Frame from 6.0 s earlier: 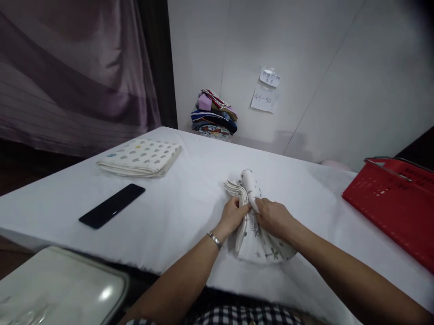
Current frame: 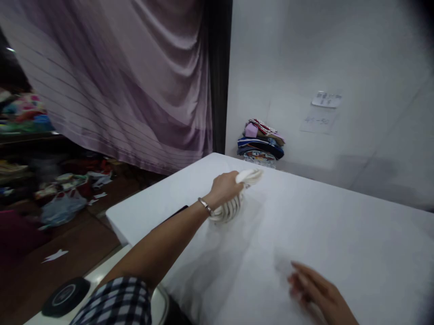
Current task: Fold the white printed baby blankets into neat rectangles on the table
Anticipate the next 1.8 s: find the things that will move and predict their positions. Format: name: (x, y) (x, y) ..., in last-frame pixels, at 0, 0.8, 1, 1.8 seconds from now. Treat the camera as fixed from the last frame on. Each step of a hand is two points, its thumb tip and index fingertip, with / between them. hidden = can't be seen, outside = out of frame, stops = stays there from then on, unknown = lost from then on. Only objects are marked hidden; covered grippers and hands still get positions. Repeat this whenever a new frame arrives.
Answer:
white mushroom-print baby blanket: (232, 199) (289, 253) (299, 267) (345, 283)
left hand: (241, 185)/(239, 182) (311, 157)/(299, 147) (315, 189)/(305, 182) (251, 182)/(254, 186)
right hand: (299, 275)/(290, 263) (359, 314)/(333, 287) (358, 318)/(331, 290) outside

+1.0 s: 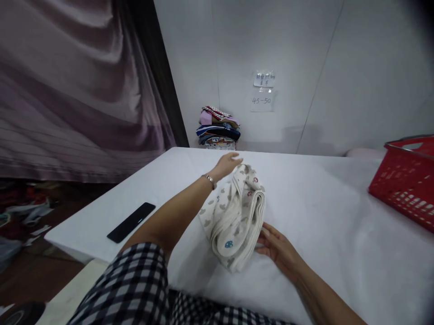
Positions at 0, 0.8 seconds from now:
white mushroom-print baby blanket: (235, 217) (255, 213)
left hand: (242, 159)/(239, 155) (190, 165)/(195, 168)
right hand: (264, 231)/(256, 223) (315, 205)/(317, 216)

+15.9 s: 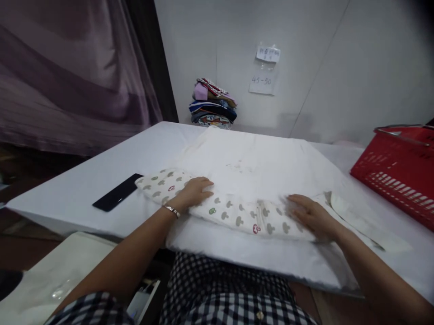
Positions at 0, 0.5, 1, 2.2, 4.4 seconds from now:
white mushroom-print baby blanket: (250, 185) (245, 182) (248, 175) (256, 161) (248, 192)
left hand: (211, 192)/(214, 185) (200, 186)/(197, 188) (201, 161)/(197, 166) (199, 172)/(204, 166) (167, 187)/(171, 181)
right hand: (293, 209)/(288, 199) (306, 206)/(305, 210) (320, 185)/(318, 188) (311, 193)/(309, 187) (366, 216)/(357, 211)

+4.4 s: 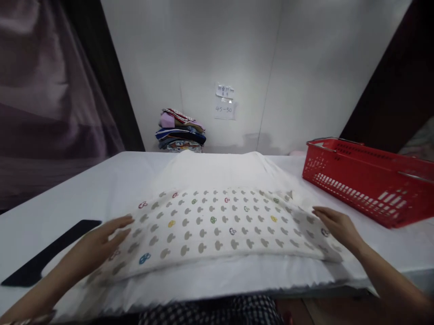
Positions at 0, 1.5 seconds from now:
white mushroom-print baby blanket: (220, 215) (234, 183)
left hand: (128, 229)/(134, 222) (189, 141)/(187, 139)
right hand: (318, 214)/(313, 211) (275, 142)/(280, 140)

